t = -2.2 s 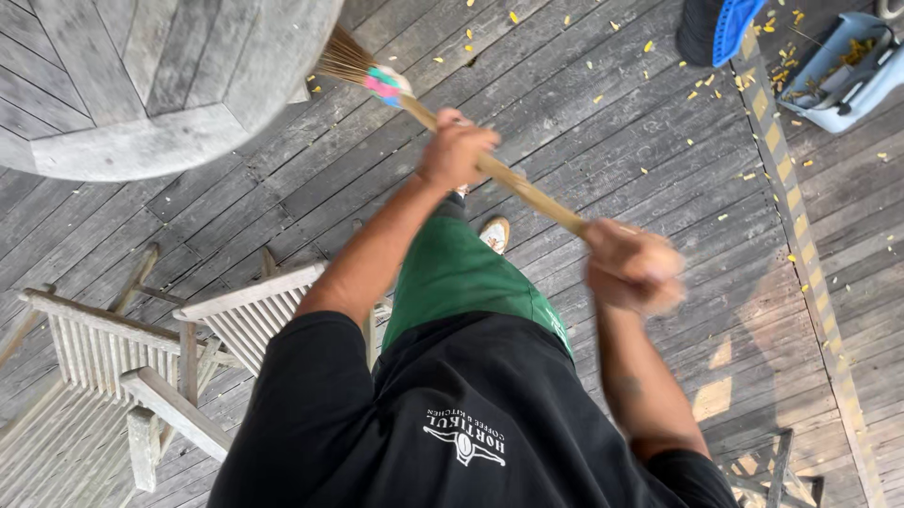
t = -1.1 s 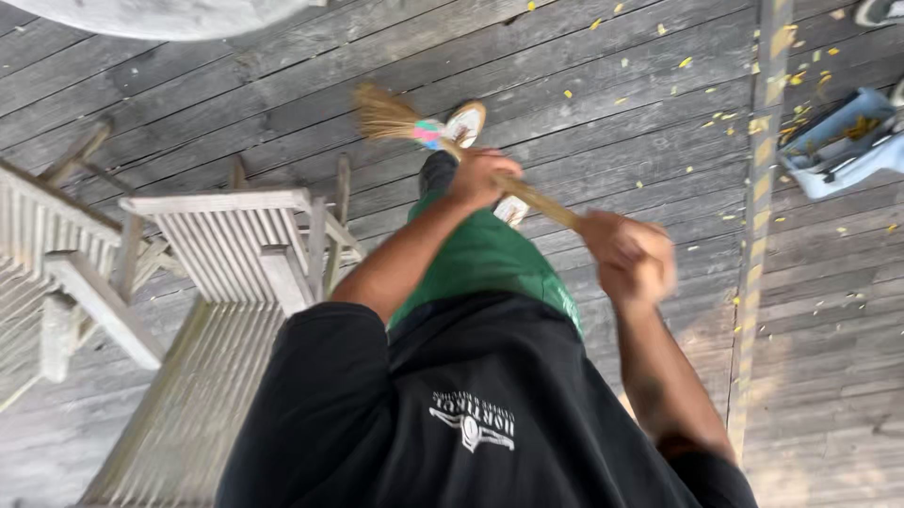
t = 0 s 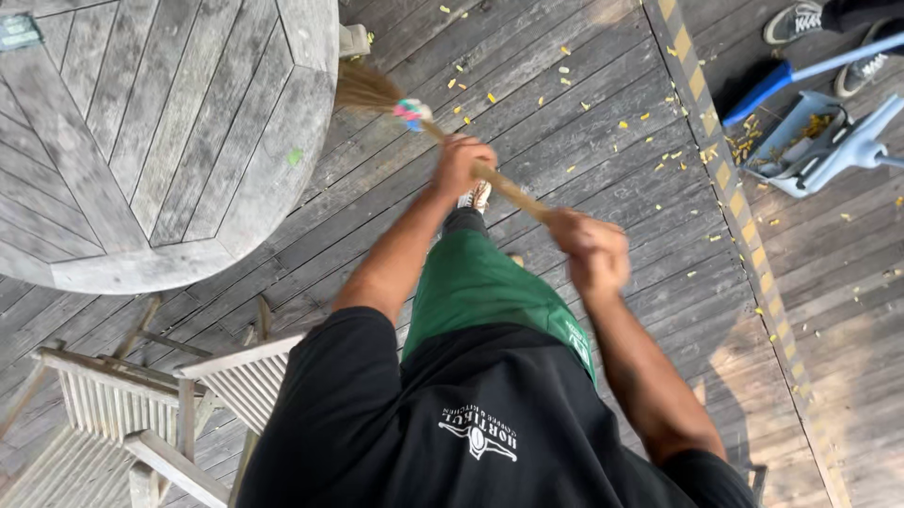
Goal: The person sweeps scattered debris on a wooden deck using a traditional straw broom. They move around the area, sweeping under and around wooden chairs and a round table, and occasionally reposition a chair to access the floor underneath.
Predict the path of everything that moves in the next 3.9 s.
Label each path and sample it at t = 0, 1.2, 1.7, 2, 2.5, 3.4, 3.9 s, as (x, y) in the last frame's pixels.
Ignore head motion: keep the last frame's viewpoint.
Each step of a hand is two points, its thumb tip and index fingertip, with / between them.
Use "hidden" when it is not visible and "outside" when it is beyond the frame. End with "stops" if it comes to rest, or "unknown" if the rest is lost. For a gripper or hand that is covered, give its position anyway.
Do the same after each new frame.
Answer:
straw broom with wooden handle: (473, 167) (762, 260) (748, 338) (860, 344) (846, 382) (869, 419) (817, 443)
left hand: (491, 173)/(489, 172) (739, 246)/(741, 250) (709, 316)/(716, 319) (812, 318)/(815, 321) (794, 351)/(794, 357) (808, 389)/(809, 395) (748, 410)/(751, 413)
right hand: (586, 248)/(565, 248) (851, 404)/(801, 394) outside/(895, 487) outside outside outside outside

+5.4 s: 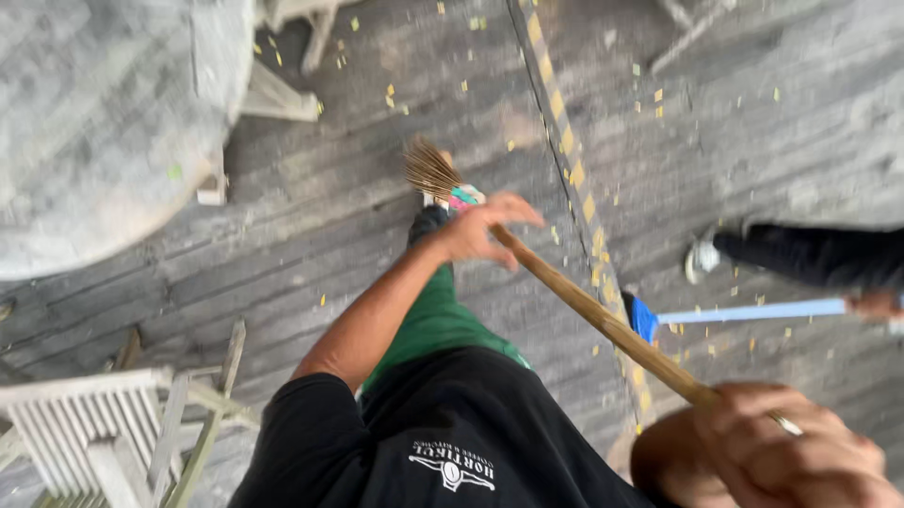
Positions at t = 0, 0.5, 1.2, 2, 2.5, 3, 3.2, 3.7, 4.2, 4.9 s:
straw broom with wooden handle: (551, 278) (633, 75) (727, 10) hidden hidden hidden (676, 122) (793, 48) outside outside
slatted wooden folding armchair: (299, 20) outside outside (421, 306) (388, 337) (366, 338) stops
left hand: (502, 236)/(518, 209) outside (370, 81)/(376, 87) (282, 386)/(281, 391) (396, 316)/(372, 315) (400, 324)/(401, 331) (393, 330)/(401, 343) (492, 210)/(486, 219) outside outside
right hand: (806, 492)/(788, 465) (866, 98)/(847, 133) outside unknown

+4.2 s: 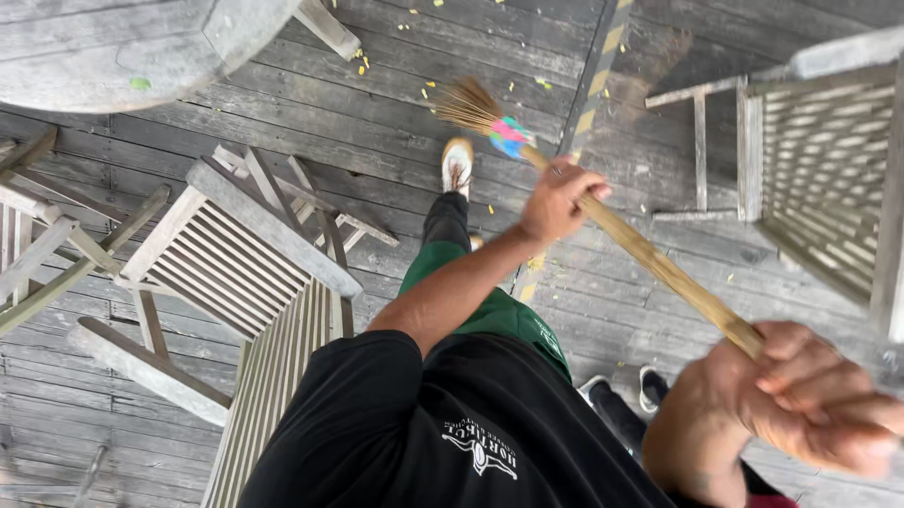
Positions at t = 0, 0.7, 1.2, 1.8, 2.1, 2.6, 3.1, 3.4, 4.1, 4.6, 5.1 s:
straw broom with wooden handle: (600, 216) outside outside outside outside (596, 82) outside outside outside hidden hidden
left hand: (600, 203)/(607, 180) (538, 3)/(528, 6) outside outside/(581, 7) outside/(568, 4) (571, 72)/(573, 89) outside outside outside outside outside
right hand: (874, 444)/(820, 415) outside outside outside outside outside outside unknown

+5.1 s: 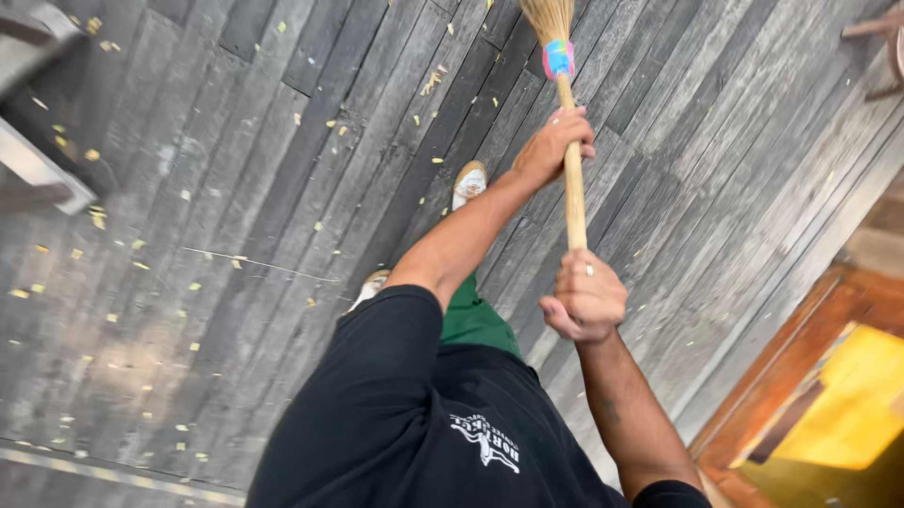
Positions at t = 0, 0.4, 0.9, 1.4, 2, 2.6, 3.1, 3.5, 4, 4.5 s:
straw broom with wooden handle: (572, 155) (527, 179) (725, 166) (622, 250) (557, 325) (566, 427) (528, 453) (523, 443) (334, 421) (364, 264)
left hand: (587, 160)/(579, 152) (537, 177)/(522, 188) (708, 156)/(693, 160) (592, 223)/(583, 228) (558, 277)/(548, 279) (567, 362)/(562, 373) (520, 391)/(519, 395) (516, 381)/(516, 386) (328, 353)/(336, 361) (424, 193)/(410, 199)
right hand: (534, 298)/(553, 307) (721, 256)/(705, 265) outside outside/(894, 301) (744, 403)/(771, 374) (683, 448)/(684, 412) (503, 480)/(533, 454) (494, 459)/(521, 433) (329, 453)/(362, 422) (502, 438)/(519, 325)

